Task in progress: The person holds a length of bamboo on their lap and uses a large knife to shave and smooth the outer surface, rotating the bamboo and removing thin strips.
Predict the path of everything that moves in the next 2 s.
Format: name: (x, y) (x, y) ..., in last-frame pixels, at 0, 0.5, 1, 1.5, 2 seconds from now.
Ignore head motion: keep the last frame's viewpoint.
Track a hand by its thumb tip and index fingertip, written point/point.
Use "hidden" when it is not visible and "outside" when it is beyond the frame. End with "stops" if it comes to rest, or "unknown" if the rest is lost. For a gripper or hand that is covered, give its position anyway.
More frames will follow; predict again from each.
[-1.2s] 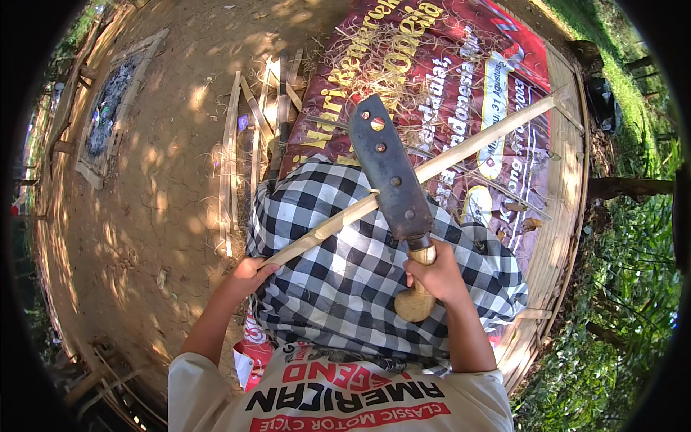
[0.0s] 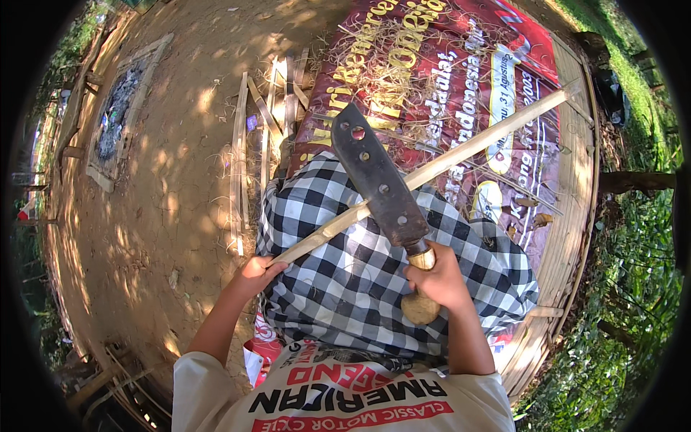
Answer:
large knife with wooden handle: (395, 210) (427, 196) (429, 196) (384, 221) (425, 200)
long pale bamboo strip: (423, 174) (436, 167) (428, 173) (426, 180) (431, 181)
right hand: (409, 267)/(411, 261) (419, 261)/(421, 253) (418, 262)/(421, 254) (395, 282)/(397, 272) (412, 266)/(414, 258)

